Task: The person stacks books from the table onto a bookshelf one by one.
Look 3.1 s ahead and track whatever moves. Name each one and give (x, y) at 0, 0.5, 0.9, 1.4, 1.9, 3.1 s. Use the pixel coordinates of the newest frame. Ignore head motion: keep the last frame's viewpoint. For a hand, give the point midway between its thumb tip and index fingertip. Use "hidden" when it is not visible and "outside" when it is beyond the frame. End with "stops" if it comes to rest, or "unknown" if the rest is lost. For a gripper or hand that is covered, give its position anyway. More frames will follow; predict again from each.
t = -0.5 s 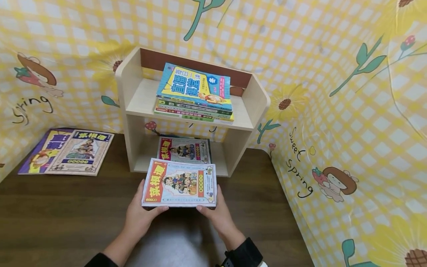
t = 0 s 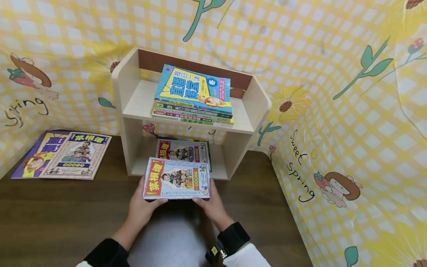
light blue book with red title banner: (178, 179) (180, 172) (181, 163) (181, 156) stops
left hand: (152, 183) (156, 177) (160, 168) (161, 162) (161, 160) (67, 171)
right hand: (195, 183) (196, 180) (197, 169) (195, 164) (195, 161) (203, 218)

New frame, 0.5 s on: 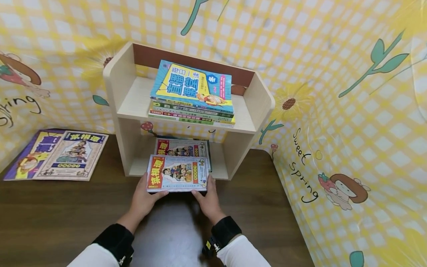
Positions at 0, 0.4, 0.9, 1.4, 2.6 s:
light blue book with red title banner: (179, 174) (180, 163) (180, 156) stops
left hand: (154, 178) (159, 169) (160, 162) (160, 160) (61, 173)
right hand: (195, 181) (197, 170) (195, 164) (194, 161) (203, 220)

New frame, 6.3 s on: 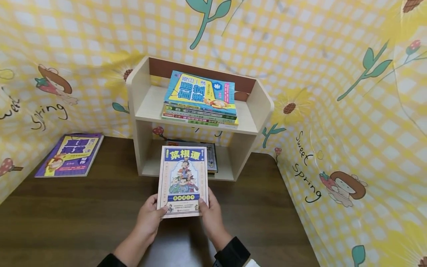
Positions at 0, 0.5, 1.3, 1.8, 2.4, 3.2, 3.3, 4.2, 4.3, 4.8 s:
pale pink book with navy title banner: (183, 180) (194, 186) (203, 209) (203, 212) (200, 202) (191, 193) (190, 190) (187, 180) (188, 180) (186, 175)
left hand: (160, 199) (173, 203) (165, 200) (172, 202) (169, 199) (160, 197) (159, 195) (158, 186) (159, 186) (161, 180)
right hand: (197, 189) (207, 192) (220, 201) (218, 202) (220, 186) (214, 180) (212, 181) (208, 176) (207, 176) (200, 176)

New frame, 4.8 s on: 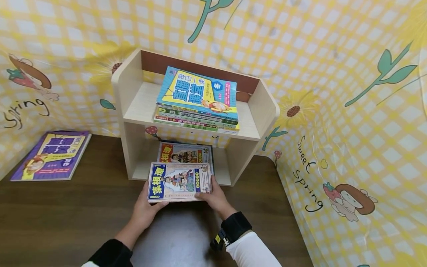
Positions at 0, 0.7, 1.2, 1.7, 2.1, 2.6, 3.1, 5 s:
pale pink book with navy title banner: (180, 182) (184, 168) (186, 159) stops
purple and yellow book: (53, 155) (53, 155) (53, 155) (53, 155) (53, 155) (53, 155) (53, 155) (64, 172)
left hand: (153, 186) (160, 173) (160, 164) (164, 162) (165, 162) (148, 174) (89, 181) (36, 183)
right hand: (196, 182) (201, 178) (201, 169) (202, 167) (200, 165) (206, 178) (206, 207) (210, 230)

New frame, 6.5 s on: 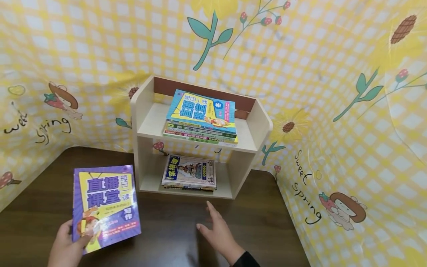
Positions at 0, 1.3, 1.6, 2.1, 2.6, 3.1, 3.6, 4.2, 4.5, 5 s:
purple and yellow book: (107, 205) (195, 202) (197, 206) (198, 216) (199, 214) (204, 203) (198, 187) (201, 156) (204, 135) (204, 123)
left hand: (81, 225) (159, 210) (157, 201) (165, 201) (167, 205) (171, 202) (164, 194) (168, 159) (174, 138) (177, 125)
right hand: (196, 212) (210, 201) (214, 202) (215, 206) (217, 201) (230, 185) (225, 191) (228, 169) (228, 147) (226, 134)

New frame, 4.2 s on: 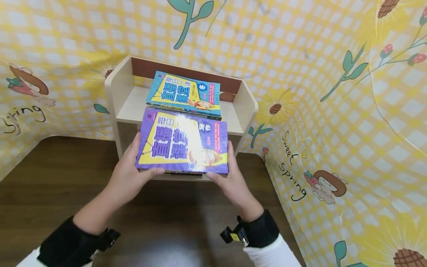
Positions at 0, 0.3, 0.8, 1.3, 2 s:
purple and yellow book: (183, 142) (186, 120) (186, 108) (188, 100) (188, 95)
left hand: (149, 147) (155, 124) (158, 110) (161, 102) (163, 97)
right hand: (213, 154) (213, 132) (211, 119) (207, 109) (205, 105)

